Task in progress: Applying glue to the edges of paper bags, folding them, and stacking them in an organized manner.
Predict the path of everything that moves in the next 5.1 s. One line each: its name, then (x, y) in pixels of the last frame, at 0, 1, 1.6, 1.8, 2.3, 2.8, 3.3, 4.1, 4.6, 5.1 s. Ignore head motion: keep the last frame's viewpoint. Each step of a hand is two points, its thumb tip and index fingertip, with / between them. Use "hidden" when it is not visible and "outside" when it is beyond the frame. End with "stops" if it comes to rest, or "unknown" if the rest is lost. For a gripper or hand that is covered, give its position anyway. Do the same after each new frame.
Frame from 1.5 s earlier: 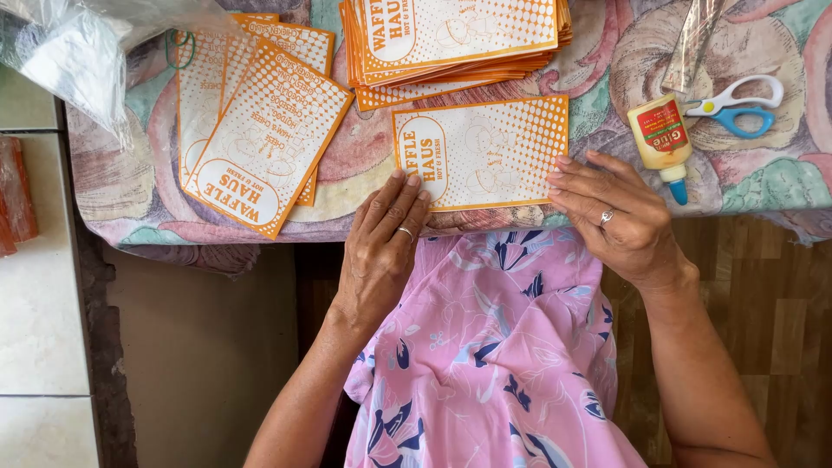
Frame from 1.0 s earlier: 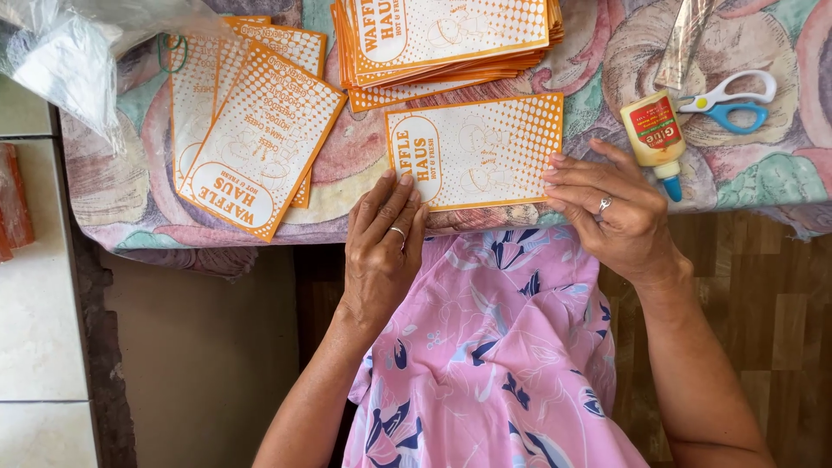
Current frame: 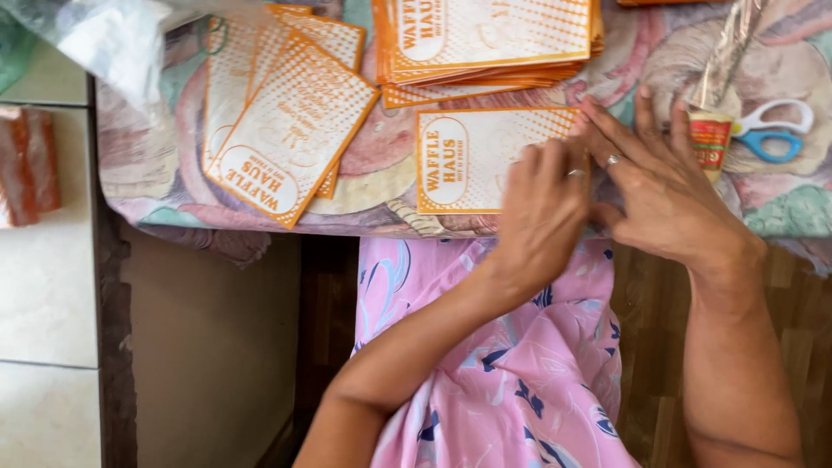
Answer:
orange and white Waffle Haus paper bag: (502, 161) (502, 160) (503, 165) (500, 190) (290, 117) (297, 147) stops
orange and white Waffle Haus paper bag: (491, 23) (491, 23) (491, 23) (491, 23) (508, 106) (509, 161) (516, 159) (543, 159) (561, 153) (552, 158)
left hand: (578, 190)/(578, 154) (583, 170)/(571, 109) (543, 264)/(504, 126) (490, 212)/(524, 162) (243, 111)/(211, 60) (498, 211)/(497, 206) (494, 143)/(495, 138) (513, 204)/(532, 183) (468, 184)/(465, 188) (482, 195)/(476, 186)
right hand: (593, 204)/(575, 119) (585, 213)/(579, 117) (583, 205)/(583, 119) (557, 96)/(576, 37) (595, 130)/(581, 130) (557, 201)/(568, 186) (578, 189)/(550, 181) (626, 193)/(599, 162) (533, 233)/(519, 212) (500, 241)/(476, 217)

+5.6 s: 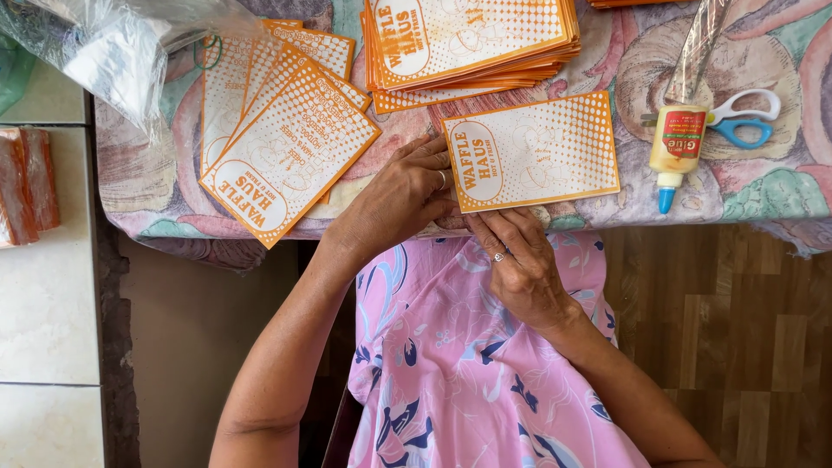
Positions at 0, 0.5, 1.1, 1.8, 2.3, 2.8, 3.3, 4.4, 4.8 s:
orange and white Waffle Haus paper bag: (530, 152) (529, 149) (532, 149) (532, 153) (532, 152) (538, 144) (502, 137) stops
left hand: (472, 210)/(466, 187) (469, 211)/(466, 185) (464, 211)/(451, 189) (466, 213)/(453, 188) (471, 196)/(463, 184) (488, 205)/(480, 105) (526, 181)/(539, 172) (549, 211)/(569, 139) (548, 214)/(568, 138)
right hand: (490, 234)/(464, 213) (489, 230)/(462, 211) (547, 228)/(527, 200) (518, 243)/(503, 207) (495, 249)/(459, 217) (551, 239)/(582, 193) (534, 241)/(544, 204) (589, 178)/(584, 179) (579, 187)/(589, 174)

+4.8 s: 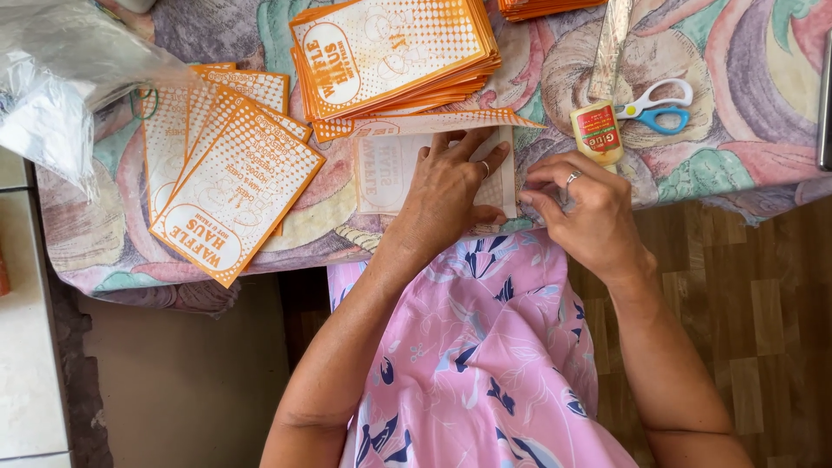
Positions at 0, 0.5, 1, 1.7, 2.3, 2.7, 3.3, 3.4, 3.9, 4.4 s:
orange and white Waffle Haus paper bag: (438, 162) (440, 166) (440, 155) (432, 146) (430, 147) (429, 155) stops
glue bottle with blue tip: (598, 135) (598, 135) (598, 133) (561, 127) (578, 148) (772, 189) (573, 98) (559, 99) (549, 95) (561, 164)
left hand: (499, 222)/(506, 149) (497, 228)/(506, 148) (480, 183)/(446, 195) (481, 193)/(464, 120) (483, 214)/(463, 123) (478, 208)/(457, 134) (479, 203)/(463, 123) (477, 200)/(460, 123) (481, 207)/(461, 122) (483, 231)/(462, 118)
right hand: (520, 195)/(526, 182) (511, 202)/(525, 185) (581, 150)/(620, 107) (544, 130)/(562, 118) (558, 156)/(576, 138) (720, 207)/(664, 193) (555, 111)/(593, 90) (541, 105)/(573, 89) (537, 98)/(558, 86) (546, 170)/(567, 159)

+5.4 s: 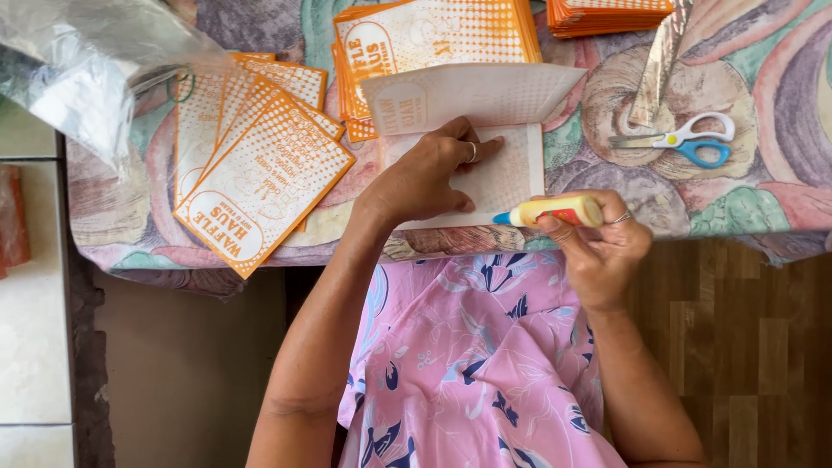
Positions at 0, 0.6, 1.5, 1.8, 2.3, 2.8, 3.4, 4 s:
orange and white Waffle Haus paper bag: (464, 151) (462, 142) (464, 175) stops
glue bottle with blue tip: (556, 212) (441, 217) (620, 163) stops
left hand: (472, 213)/(484, 165) (477, 162)/(493, 154) (406, 231)/(417, 225) (405, 228)/(416, 221) (406, 226)/(414, 221) (402, 229)/(409, 219) (403, 223)/(409, 223) (403, 222)/(411, 222)
right hand: (541, 216)/(563, 204) (436, 223)/(451, 203) (531, 219)/(522, 220) (528, 218)/(521, 219) (531, 215)/(525, 220) (530, 216)/(528, 217) (535, 211)/(532, 215) (537, 211)/(533, 213)

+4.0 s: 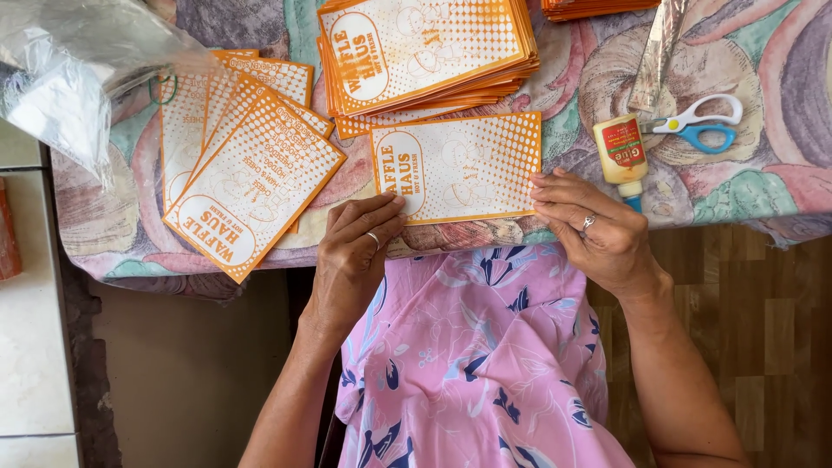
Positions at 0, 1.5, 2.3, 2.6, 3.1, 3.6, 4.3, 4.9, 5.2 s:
orange and white Waffle Haus paper bag: (456, 168) (459, 168) (462, 167) (460, 170) (455, 174) (458, 196) (249, 169) (253, 183) (253, 183)
orange and white Waffle Haus paper bag: (424, 47) (424, 47) (424, 47) (424, 47) (424, 47) (424, 47) (447, 62) (478, 193) (481, 179)
left hand: (398, 221)/(407, 221) (386, 233)/(397, 225) (497, 174)/(492, 122) (402, 164)/(380, 124) (499, 256)/(475, 177) (444, 273)/(462, 204) (205, 163)/(156, 115) (459, 235)/(462, 227) (459, 213)/(456, 214)
right hand: (535, 205)/(531, 207) (519, 193)/(508, 153) (525, 210)/(523, 125) (513, 220)/(526, 125) (504, 263)/(520, 144) (492, 86)/(487, 49) (539, 67)/(521, 72) (533, 219)/(530, 209) (577, 219)/(570, 195)

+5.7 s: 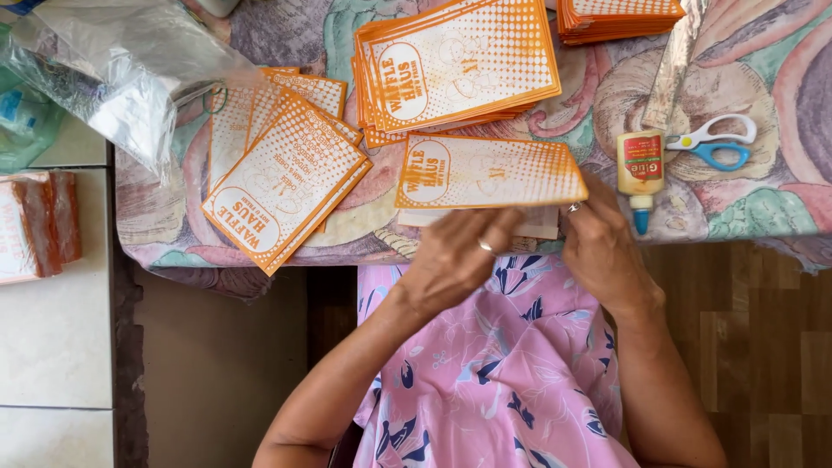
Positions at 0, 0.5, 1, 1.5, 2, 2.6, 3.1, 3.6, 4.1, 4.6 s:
glue bottle with blue tip: (640, 166) (640, 166) (640, 166) (640, 166) (640, 166) (640, 166) (664, 151) (626, 153) (625, 153) (666, 202)
left hand: (506, 217)/(519, 197) (507, 211)/(533, 186) (508, 203)/(547, 155) (567, 190)/(567, 159) (558, 231)/(566, 160) (559, 227)/(561, 164) (549, 211)/(513, 172) (548, 227)/(522, 137) (541, 258)/(522, 145) (539, 226)/(507, 182)
right hand: (569, 202)/(544, 186) (574, 216)/(567, 196) (560, 233)/(566, 226) (578, 230)/(573, 241) (579, 213)/(580, 217) (590, 228)/(606, 208) (634, 164)/(661, 131) (617, 154)/(641, 144) (613, 152)/(638, 142) (659, 203)/(686, 198)

